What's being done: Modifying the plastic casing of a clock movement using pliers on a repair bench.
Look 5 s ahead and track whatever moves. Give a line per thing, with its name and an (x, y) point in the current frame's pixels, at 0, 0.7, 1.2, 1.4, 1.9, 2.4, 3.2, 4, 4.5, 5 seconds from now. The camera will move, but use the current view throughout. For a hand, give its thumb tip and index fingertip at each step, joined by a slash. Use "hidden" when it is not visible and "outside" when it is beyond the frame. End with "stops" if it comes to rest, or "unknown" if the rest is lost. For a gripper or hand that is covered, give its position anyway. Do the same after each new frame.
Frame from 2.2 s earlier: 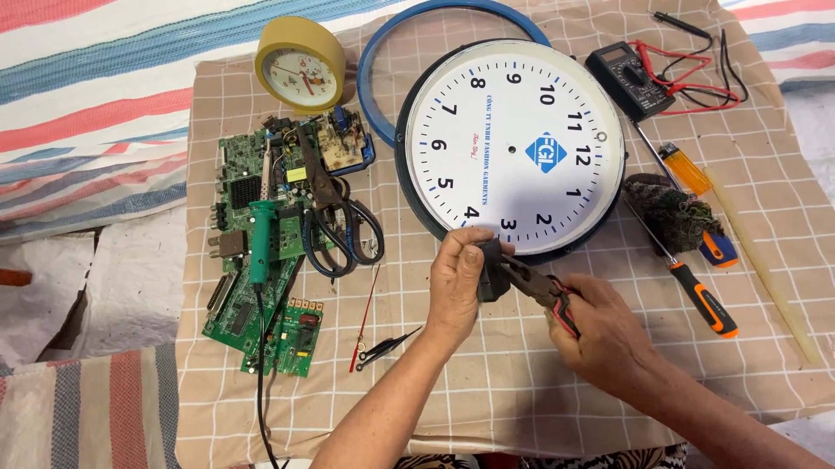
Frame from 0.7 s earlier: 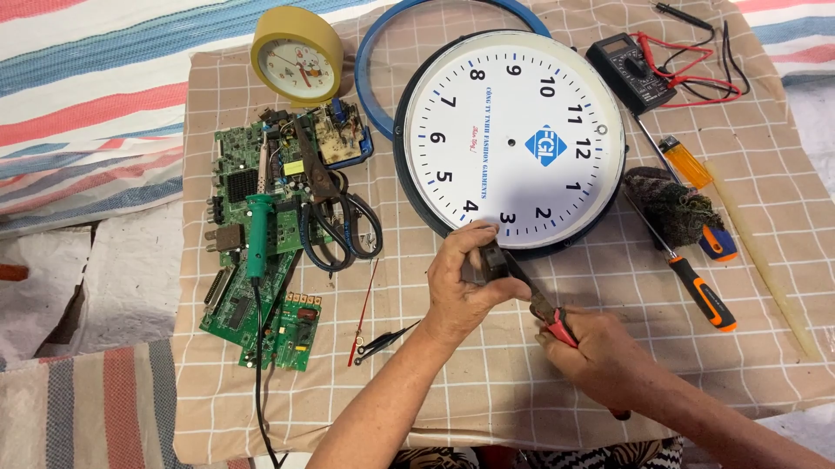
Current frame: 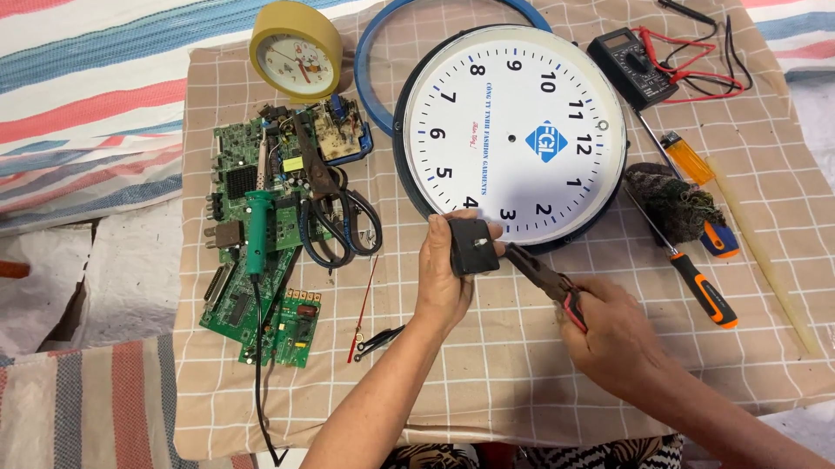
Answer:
black plastic clock movement: (474, 246) (485, 257) (479, 253) (482, 253) (483, 255) (481, 250) (485, 264) (496, 265) (483, 258) (487, 260)
red and black handled pliers: (561, 292) (551, 278) (545, 278) (547, 280) (549, 311) (557, 308) (555, 280) (551, 293) (548, 321) (563, 285)
left hand: (434, 219)/(472, 216) (458, 222)/(492, 226) (445, 219)/(484, 223) (454, 221)/(486, 223) (523, 269)/(487, 225) (475, 236)/(483, 213) (461, 217)/(506, 242) (483, 237)/(494, 228) (516, 269)/(489, 227) (450, 219)/(504, 234)
right hand: (564, 313)/(575, 321) (559, 302)/(570, 297) (554, 303)/(563, 296) (556, 303)/(564, 295) (543, 335)/(557, 346) (550, 326)/(568, 342) (564, 305)/(577, 289) (558, 313)/(565, 311) (536, 345)/(550, 365) (573, 306)/(583, 302)

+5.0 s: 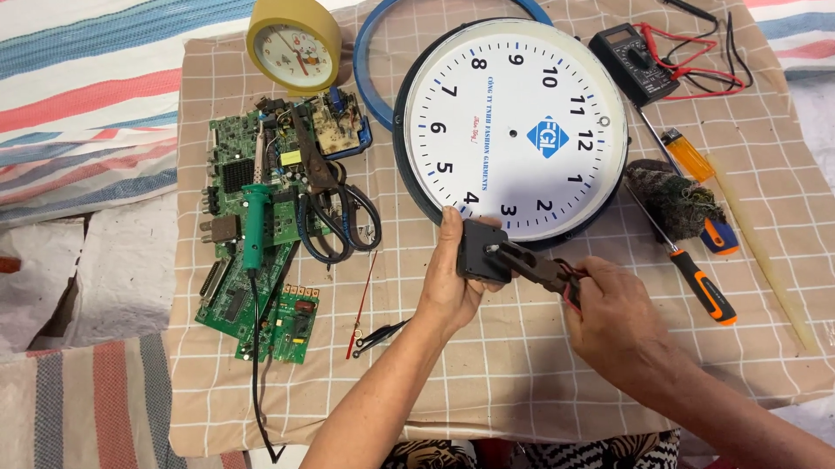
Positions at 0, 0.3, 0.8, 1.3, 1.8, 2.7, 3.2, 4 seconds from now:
red and black handled pliers: (558, 278) (556, 276) (552, 275) (547, 298) (549, 306) (552, 278) (544, 302) (570, 297)
left hand: (446, 210)/(499, 226) (456, 211)/(508, 234) (455, 209)/(501, 233) (504, 253)/(477, 219) (467, 228)/(479, 216) (455, 211)/(497, 230) (513, 260)/(478, 218) (440, 211)/(479, 215)
right hand: (567, 299)/(578, 294) (567, 295)/(578, 289) (564, 292)/(573, 290) (547, 314)/(562, 330) (546, 324)/(564, 339) (561, 294)/(571, 295) (546, 320)/(562, 335) (571, 314)/(577, 324)

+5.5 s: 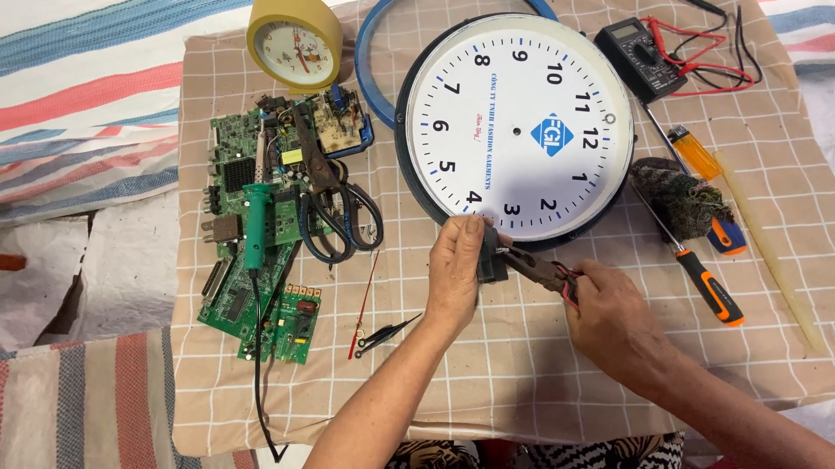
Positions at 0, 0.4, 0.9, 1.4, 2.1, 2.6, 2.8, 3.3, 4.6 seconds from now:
black plastic clock movement: (491, 255) (494, 263) (475, 240) (470, 243) (489, 255) stops
red and black handled pliers: (558, 279) (560, 293) (580, 317) (592, 291) (554, 293) (549, 291) (551, 290) (554, 290) (554, 276)
left hand: (475, 220)/(490, 224) (493, 231)/(494, 219) (438, 211)/(476, 209) (429, 206)/(484, 213) (460, 223)/(493, 220) (454, 216)/(492, 219) (451, 214)/(491, 217) (452, 214)/(494, 219) (458, 216)/(492, 221)
right hand: (568, 292)/(574, 294) (564, 310)/(583, 327) (586, 337)/(606, 345) (584, 314)/(578, 311) (543, 312)/(566, 318) (539, 310)/(560, 313) (541, 306)/(560, 308) (545, 306)/(564, 311) (545, 291)/(572, 296)

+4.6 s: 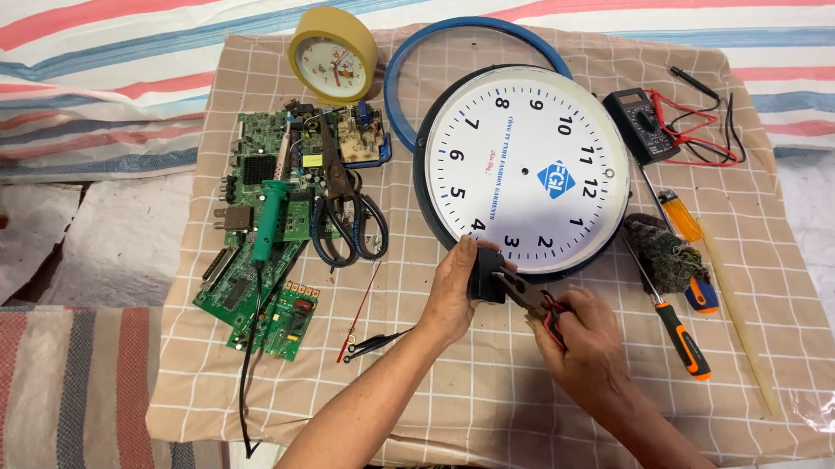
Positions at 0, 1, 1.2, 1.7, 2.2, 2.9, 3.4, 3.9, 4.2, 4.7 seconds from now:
black plastic clock movement: (488, 275) (497, 280) (503, 269) (509, 271) (511, 273) (500, 262) (511, 260) (507, 267) stops
red and black handled pliers: (544, 309) (543, 340) (558, 332) (567, 309) (561, 333) (558, 325) (568, 309) (568, 309) (565, 315) (561, 332)
left hand: (465, 239)/(494, 249) (528, 303)/(499, 247) (516, 300)/(495, 232) (510, 281)/(522, 245) (533, 309)/(512, 236) (529, 301)/(506, 231) (509, 281)/(505, 233) (518, 291)/(516, 253) (527, 300)/(514, 244) (533, 298)/(505, 232)
right hand: (534, 321)/(558, 330) (532, 348)/(545, 371) (545, 342)/(568, 362) (558, 322)/(582, 334) (547, 338)/(557, 357) (547, 332)/(563, 354) (561, 325)/(579, 339) (558, 323)/(577, 332) (556, 326)/(575, 335) (549, 337)/(564, 354)

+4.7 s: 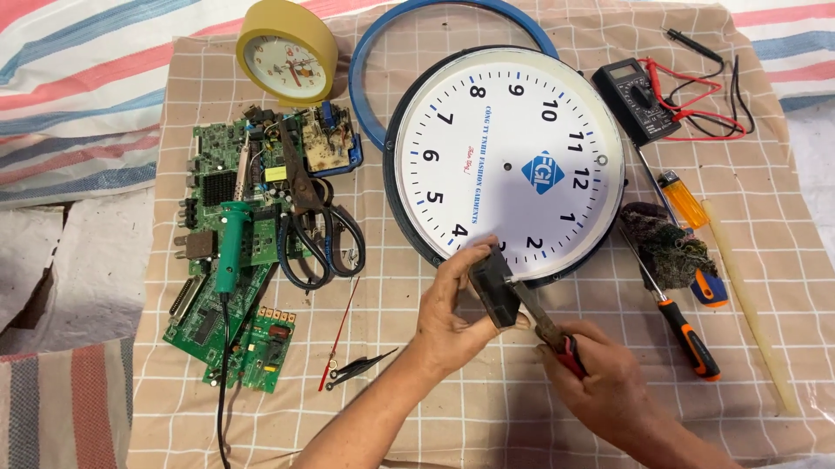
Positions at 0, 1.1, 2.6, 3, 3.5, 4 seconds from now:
red and black handled pliers: (558, 344) (565, 310) (568, 312) (568, 325) (569, 344) (568, 348)
left hand: (521, 320)/(486, 248) (446, 262)/(511, 257) (471, 276)/(505, 269) (495, 309)/(490, 253) (527, 338)/(484, 255) (520, 315)/(509, 268)
right hand: (545, 350)/(562, 367) (558, 329)/(581, 321) (565, 326)/(582, 314) (560, 336)/(581, 341) (552, 356)/(557, 366) (552, 361)/(565, 387)

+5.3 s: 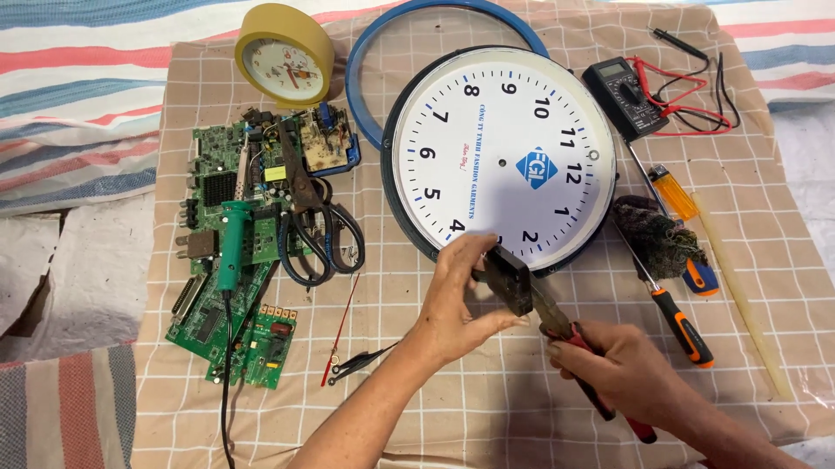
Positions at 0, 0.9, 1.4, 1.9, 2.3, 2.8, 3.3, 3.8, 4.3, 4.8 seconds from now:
black plastic clock movement: (506, 279) (508, 287) (510, 281) (512, 292) (509, 283) (521, 294) (485, 269) (480, 273) (466, 272) (473, 271)
red and black handled pliers: (569, 337) (569, 338) (582, 326) (577, 336) (580, 332) (579, 340) (588, 332) (597, 305) (633, 315) (633, 315)
left hand: (523, 319)/(496, 240) (523, 314)/(491, 247) (530, 317)/(512, 259) (521, 309)/(497, 256) (514, 307)/(513, 262) (523, 311)/(509, 257) (487, 273)/(494, 248) (450, 254)/(502, 245) (432, 255)/(474, 271) (462, 272)/(473, 235)
right hand: (553, 347)/(565, 371) (553, 349)/(577, 378) (572, 341)/(593, 352) (563, 350)/(580, 362) (570, 347)/(589, 359) (563, 351)/(581, 378) (581, 350)/(598, 358) (588, 307)/(600, 301) (485, 278)/(481, 267) (497, 268)/(489, 261)

